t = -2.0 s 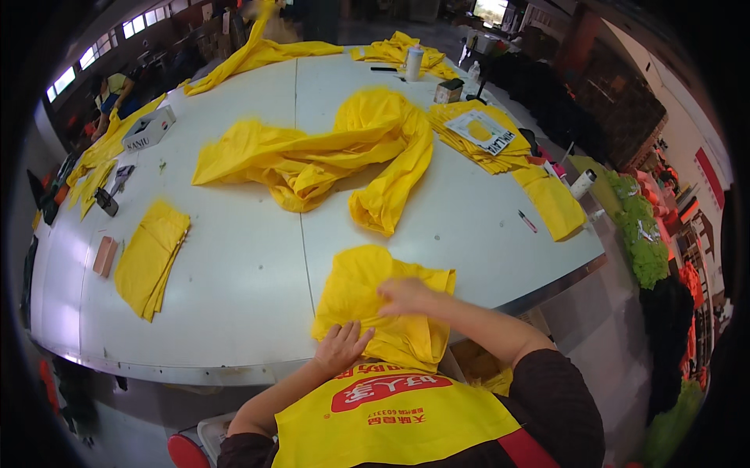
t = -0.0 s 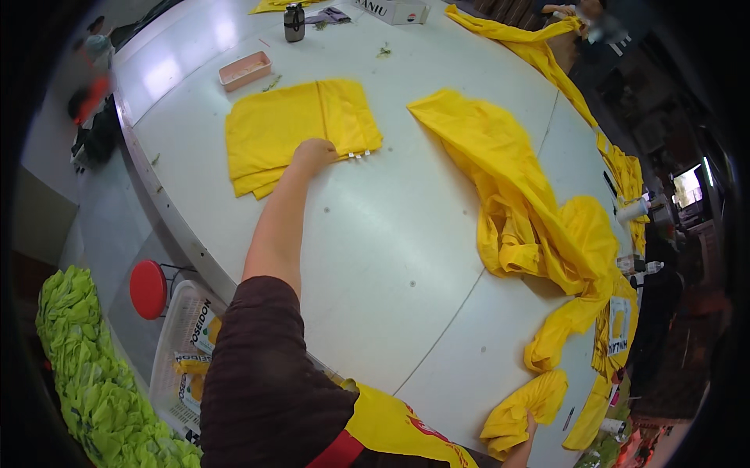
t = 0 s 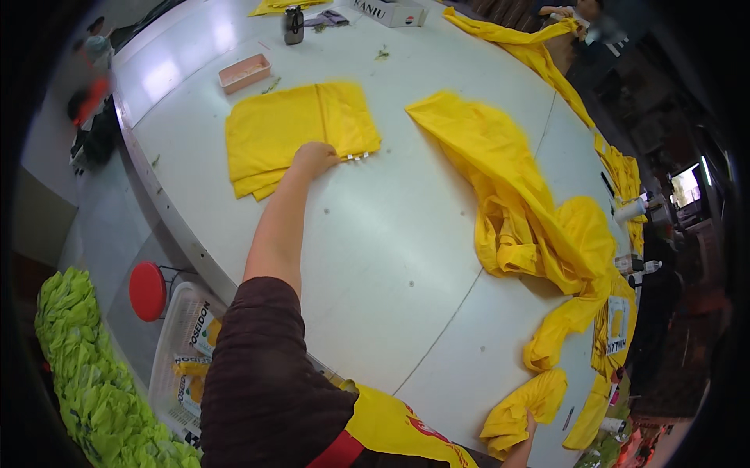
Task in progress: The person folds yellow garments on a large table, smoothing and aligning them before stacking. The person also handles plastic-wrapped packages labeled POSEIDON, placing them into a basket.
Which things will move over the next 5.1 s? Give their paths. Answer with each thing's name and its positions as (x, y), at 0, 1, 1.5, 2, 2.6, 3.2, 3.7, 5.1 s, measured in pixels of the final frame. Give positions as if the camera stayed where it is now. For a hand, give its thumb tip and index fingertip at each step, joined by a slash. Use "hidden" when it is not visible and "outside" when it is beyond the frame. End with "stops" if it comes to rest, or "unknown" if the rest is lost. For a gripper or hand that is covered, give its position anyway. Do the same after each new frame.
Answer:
folded yellow raincoat: (523, 412) (518, 400) (507, 411) (459, 412) (468, 405) (463, 401) (477, 430) (458, 378)
yellow POSEIDON packaging pouch: (301, 131) (459, 366) (466, 386) (486, 387) (519, 408) (515, 401) (557, 414) (516, 403)
left hand: (333, 158)/(328, 158) (416, 381)/(421, 375) (439, 375)/(440, 367) (433, 342)/(430, 333) (433, 375)/(441, 371) (451, 404)/(471, 396) (424, 404)/(434, 374) (435, 405)/(434, 396)
right hand: (524, 409)/(520, 404) (520, 402)/(530, 391) (501, 423)/(513, 405) (468, 427)/(475, 404) (463, 407)/(474, 387) (459, 395)/(466, 375) (489, 404)/(485, 384) (492, 332)/(506, 315)

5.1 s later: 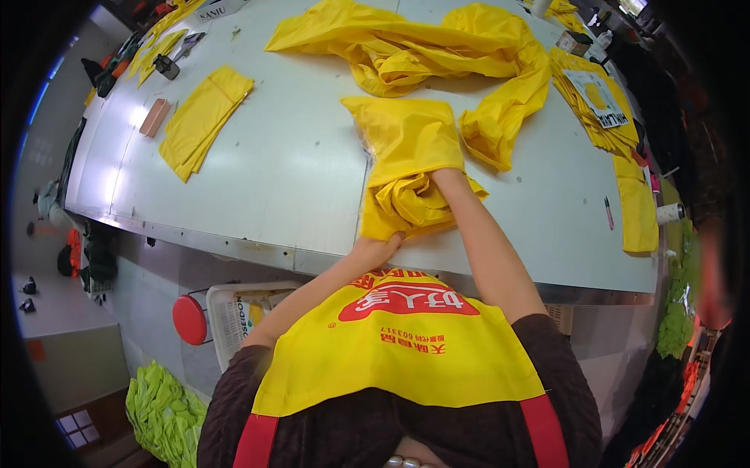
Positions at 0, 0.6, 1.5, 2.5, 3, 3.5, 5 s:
folded yellow raincoat: (412, 199) (414, 200) (433, 188) (390, 207) (370, 191) (369, 166) (368, 197)
yellow POSEIDON packaging pouch: (408, 150) (390, 150) (388, 143) (389, 156) (385, 151) (400, 146) (391, 167)
left hand: (404, 237)/(403, 231) (420, 259)/(416, 253) (407, 188)/(405, 184) (351, 203)/(347, 171) (331, 191)/(325, 180) (365, 209)/(364, 200) (425, 251)/(425, 247)
right hand: (413, 138)/(422, 118) (398, 185)/(394, 178) (382, 133)/(384, 117) (414, 209)/(416, 180) (401, 203)/(389, 186) (401, 182)/(390, 163) (419, 225)/(422, 222)

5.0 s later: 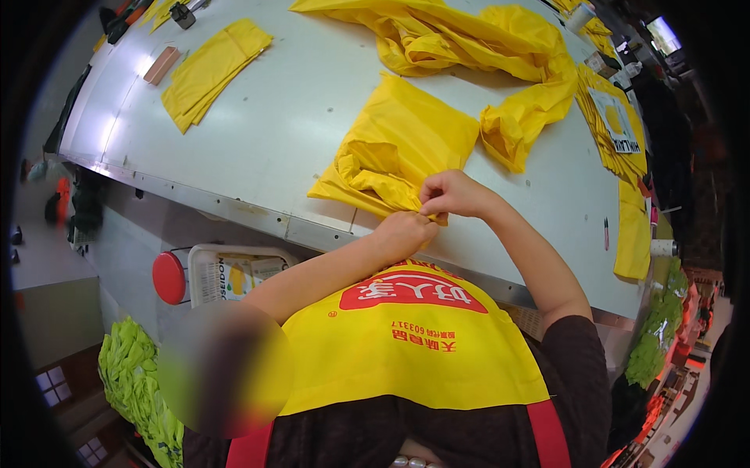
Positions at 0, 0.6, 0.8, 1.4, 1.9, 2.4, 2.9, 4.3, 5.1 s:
folded yellow raincoat: (375, 173) (404, 218) (406, 217) (398, 210) hidden hidden hidden hidden hidden
yellow POSEIDON packaging pouch: (404, 146) (413, 168) (416, 168) (417, 165) (416, 168) (420, 184) (422, 181) (421, 152) (272, 281)
left hand: (425, 237)/(426, 234) (389, 247)/(382, 235) (383, 237)/(376, 229) (381, 221)/(374, 215) (393, 223)/(387, 216) (404, 219)/(396, 216) (407, 223)/(400, 220) (355, 195)/(341, 170) (241, 324)/(240, 324)
right hand: (424, 210)/(427, 207) (440, 235)/(439, 222) (448, 225)/(450, 212) (423, 191)/(421, 183) (405, 203)/(407, 202) (471, 228)/(478, 205) (475, 237)/(477, 245) (480, 213)/(471, 190) (268, 282)/(261, 259)

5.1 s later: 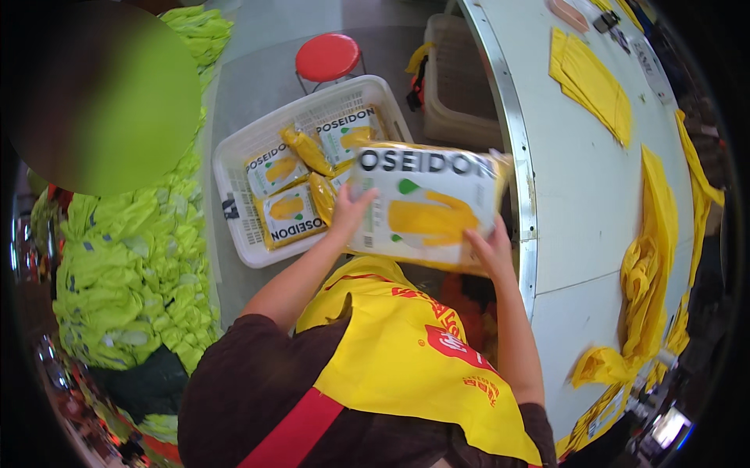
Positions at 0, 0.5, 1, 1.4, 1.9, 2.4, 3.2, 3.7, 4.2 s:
yellow POSEIDON packaging pouch: (427, 207) (381, 182) stops
long yellow hooded raincoat: (647, 263) (647, 263) (647, 263) (641, 290) (633, 305) (539, 343) (640, 316) (579, 342) (575, 232)
left hand: (375, 193)/(363, 186) (342, 229)/(340, 229) (360, 217)/(362, 214) (412, 309)/(414, 299) (526, 285)/(532, 280) (596, 290)/(604, 299) unknown
right hand: (470, 231)/(483, 212) (426, 322)/(434, 317) (416, 374)/(411, 376) (571, 369)/(580, 375) (490, 381)/(497, 367) (491, 442)/(484, 439) outside outside (674, 414)/(684, 401)

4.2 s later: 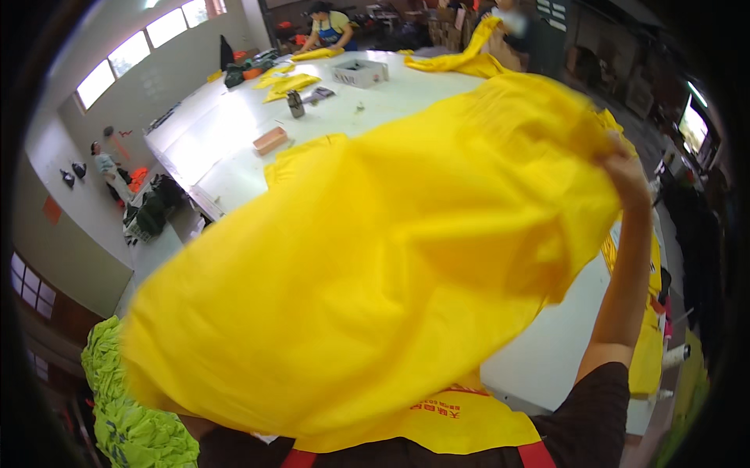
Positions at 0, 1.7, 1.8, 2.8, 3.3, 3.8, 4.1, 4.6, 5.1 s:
long yellow hooded raincoat: (381, 257) (300, 337) (281, 336) (429, 213) (423, 262) (483, 244) (475, 276) (476, 268) (473, 259)
right hand: (592, 162)/(577, 141) (376, 315)/(361, 294) (366, 329)/(354, 311) (558, 101)/(557, 95) (450, 334)/(480, 315) (565, 317)/(568, 315) (571, 324)/(590, 318) (573, 222)/(575, 229) (549, 267)/(557, 260)

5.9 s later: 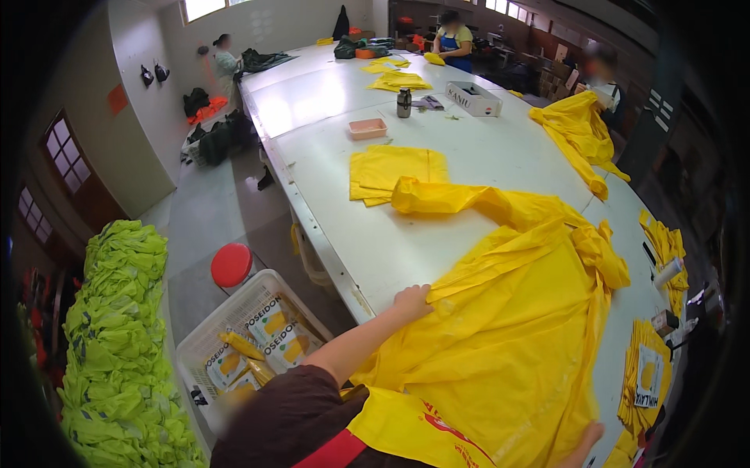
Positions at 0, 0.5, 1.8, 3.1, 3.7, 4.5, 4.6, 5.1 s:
long yellow hooded raincoat: (516, 322) (504, 337) (513, 306) (506, 326) (509, 337) (526, 352) (525, 350) (522, 342)
left hand: (432, 307)/(425, 288) (428, 286)/(430, 283) (520, 366)/(516, 369) (534, 371)/(528, 373) (465, 377)/(469, 364) (463, 362)/(472, 358) (462, 369)/(471, 364) (471, 320)/(478, 321)
right hand: (600, 415)/(600, 421) (471, 434)/(480, 428) (521, 374)/(534, 365) (516, 384)/(508, 385) (515, 362)/(508, 362) (474, 340)/(469, 348) (471, 347)/(468, 356) (517, 358)/(517, 354)

